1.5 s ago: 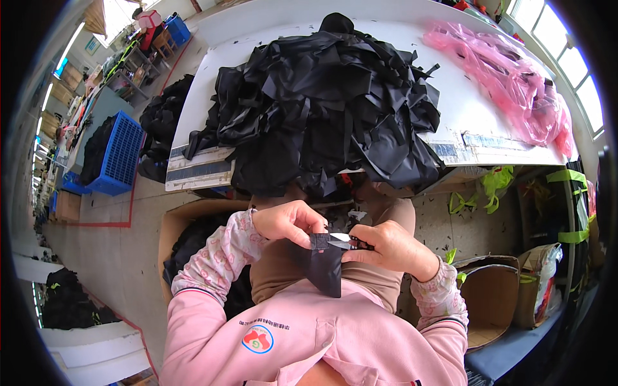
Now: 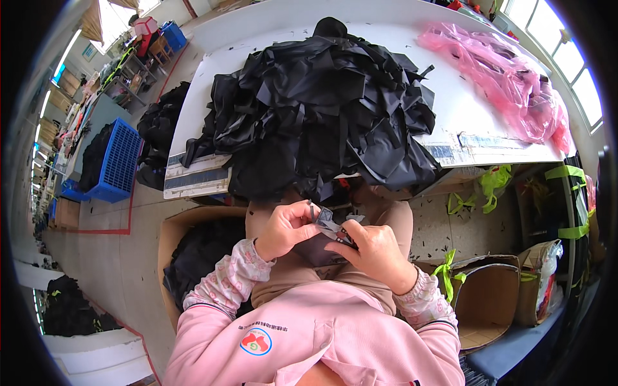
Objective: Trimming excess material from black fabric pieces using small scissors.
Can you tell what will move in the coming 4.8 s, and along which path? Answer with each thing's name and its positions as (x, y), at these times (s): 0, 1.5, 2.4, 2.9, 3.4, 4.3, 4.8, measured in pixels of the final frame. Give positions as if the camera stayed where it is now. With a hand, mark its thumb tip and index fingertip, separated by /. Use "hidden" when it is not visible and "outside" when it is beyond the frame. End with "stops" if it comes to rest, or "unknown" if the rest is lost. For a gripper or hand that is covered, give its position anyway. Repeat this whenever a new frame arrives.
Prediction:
small scissors: (338, 234) (358, 221) (305, 239) (304, 243) (304, 240) (336, 224) (332, 226)
black fabric piece: (318, 241) (259, 250) (302, 255) (294, 255) (297, 255) (271, 251) hidden
left hand: (319, 230)/(324, 225) (218, 271)/(215, 268) (288, 245)/(288, 239) (284, 244)/(284, 238) (286, 244)/(285, 238) (237, 245)/(235, 240) (265, 172)/(263, 167)
right hand: (332, 249)/(351, 235) (351, 232)/(366, 228) (298, 253)/(317, 242) (297, 256)/(315, 246) (297, 251)/(314, 241) (328, 235)/(345, 229) (327, 236)/(338, 228)

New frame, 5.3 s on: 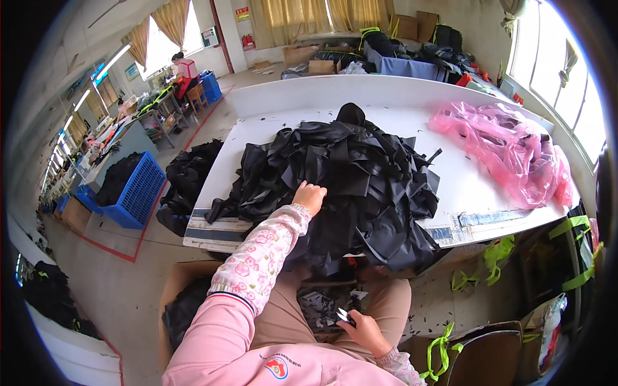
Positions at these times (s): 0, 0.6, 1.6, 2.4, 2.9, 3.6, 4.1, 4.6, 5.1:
small scissors: (346, 317) (368, 260) (444, 317) (399, 270) (367, 295) (375, 285) (418, 262) (416, 272) (349, 283)
black fabric piece: (325, 198) (313, 226) (358, 316) (344, 297) (334, 271) (342, 274) (355, 274) (351, 257) (338, 263)
left hand: (321, 197)/(323, 197) (271, 266)/(292, 236) (315, 287)/(315, 277) (340, 296)/(349, 288) (337, 276)/(339, 269) (339, 292)/(344, 274) (326, 300)/(333, 283) (317, 278)/(317, 268) (317, 287)/(317, 278)
right hand: (340, 324)/(350, 321) (373, 266)/(363, 262) (426, 336)/(416, 325) (414, 257)/(389, 251) (342, 300)/(359, 276) (355, 290)/(356, 285) (405, 262)/(400, 255) (400, 266)/(409, 254) (334, 282)/(339, 278)

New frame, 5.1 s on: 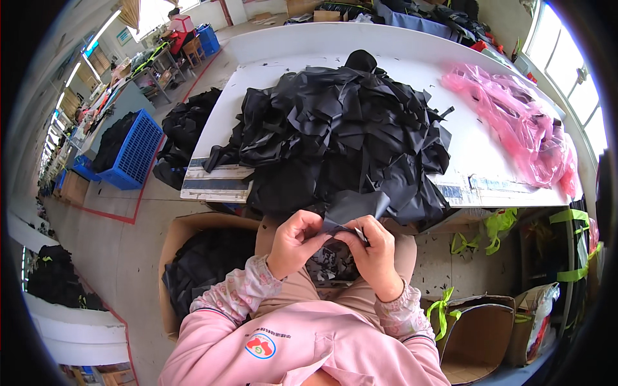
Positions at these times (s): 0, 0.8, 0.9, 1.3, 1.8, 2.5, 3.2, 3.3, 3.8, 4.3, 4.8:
small scissors: (361, 235) (363, 244) (362, 243) (360, 238) (364, 234) (364, 234) (342, 243) (340, 244) (337, 249) stops
black fabric piece: (350, 212) (330, 241) (330, 245) (333, 245) (329, 244) (319, 246) (320, 237) (320, 237) (322, 238) stops
left hand: (326, 238)/(325, 229) (325, 235)/(331, 235) (329, 235)/(335, 234) (329, 249)/(333, 240) (331, 260)/(336, 255) (323, 242)/(321, 239) (320, 241)/(321, 235) (320, 242)/(320, 234) (324, 246)/(324, 237) (325, 243)/(323, 238) (328, 248)/(328, 242)
right hand: (344, 233)/(351, 230) (342, 247)/(346, 244) (343, 246)/(346, 244) (344, 241)/(350, 240) (343, 245)/(349, 244) (353, 244)/(355, 237) (338, 253)/(335, 260) (339, 255)/(333, 265) (327, 258)/(342, 260) (329, 258)/(331, 266) (329, 258)/(345, 261)

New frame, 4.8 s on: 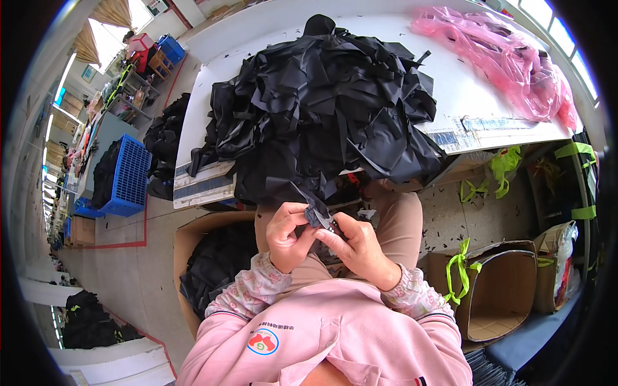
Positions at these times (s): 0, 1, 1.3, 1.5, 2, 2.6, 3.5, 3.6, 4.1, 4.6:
small scissors: (330, 226) (345, 226) (349, 233) (348, 235) (345, 236) (351, 248) (348, 255) (349, 256) (346, 260) (345, 261)
black fabric piece: (313, 218) (316, 229) (328, 233) (328, 236) (328, 238) (332, 260) (328, 270) (328, 270) (330, 273) (331, 275)
left hand: (318, 225)/(315, 219) (318, 237)/(322, 228) (321, 245)/(326, 237) (322, 246)/(326, 239) (323, 250)/(331, 242) (315, 264)/(320, 262) (313, 269)/(316, 270) (314, 270)/(317, 270) (318, 273)/(320, 273) (318, 276)/(320, 275)
right hand: (319, 236)/(338, 236) (336, 241)/(351, 240) (342, 249)/(361, 240) (343, 250)/(363, 239) (343, 251)/(362, 240) (352, 266)/(365, 252) (349, 274)/(359, 258) (350, 275)/(359, 259) (346, 280)/(352, 261) (346, 279)/(354, 263)

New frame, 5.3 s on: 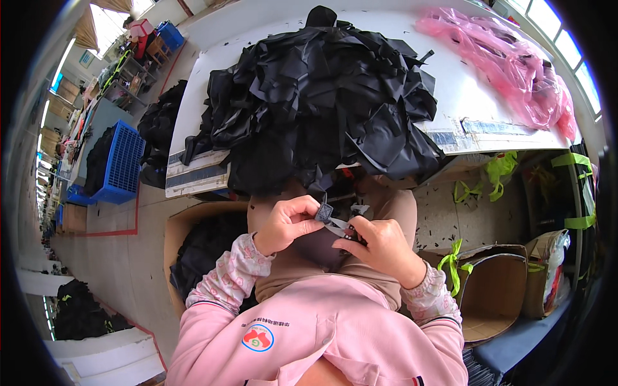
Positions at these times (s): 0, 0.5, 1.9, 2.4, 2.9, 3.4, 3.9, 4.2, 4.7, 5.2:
small scissors: (345, 230) (339, 227) (369, 211) (345, 223) (369, 222) (352, 237) (390, 239) stops
black fabric piece: (322, 236) (327, 230) (260, 244) hidden hidden hidden hidden hidden hidden hidden
black fabric piece: hidden hidden hidden hidden hidden hidden (332, 60) (335, 65) (334, 76) (322, 44)
left hand: (321, 226)/(325, 220) (324, 230)/(324, 225) (227, 258)/(223, 253) (254, 140)/(255, 142) (287, 129)/(288, 131) (317, 91)/(310, 56) (312, 74)/(320, 64) (310, 76)/(318, 74) (320, 74)/(323, 60) (316, 32)/(321, 28)
right hand: (338, 247)/(356, 235) (332, 242)/(350, 232) (362, 221)/(372, 212) (336, 229)/(344, 221) (356, 225)/(361, 223) (341, 239)/(347, 236) (384, 232)/(387, 234) stops

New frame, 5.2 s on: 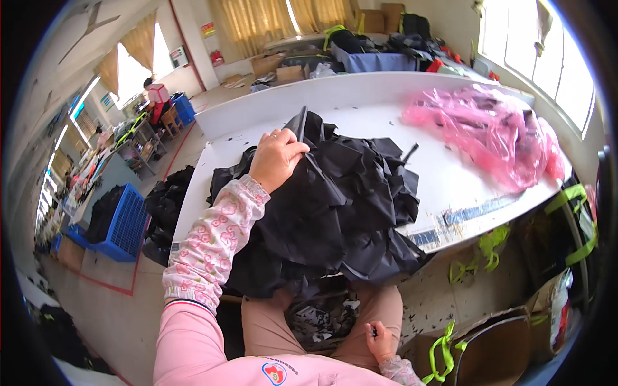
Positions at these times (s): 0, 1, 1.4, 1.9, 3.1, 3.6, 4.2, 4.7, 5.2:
small scissors: (374, 332) (371, 340) (369, 346) hidden (347, 325) (340, 337) (343, 331) (334, 347) (328, 343)
black fabric piece: (307, 169) (199, 330) (313, 317) (297, 316) (307, 313) (325, 317) (299, 327) (298, 322) (299, 333)
left hand: (302, 156)/(306, 153) (203, 351)/(206, 349) (319, 344)/(307, 313) (309, 335)/(314, 321) (302, 330)/(302, 321) (312, 334)/(308, 323) (289, 324)/(277, 306) (300, 335)/(298, 320) (300, 339)/(300, 331)
right hand: (366, 328)/(371, 327) (303, 305)/(303, 284) (344, 338)/(351, 321) (336, 332)/(335, 323) (324, 330)/(328, 324) (323, 335)/(335, 335) (321, 331)/(336, 320) (315, 340)/(321, 322) (308, 339)/(312, 333)

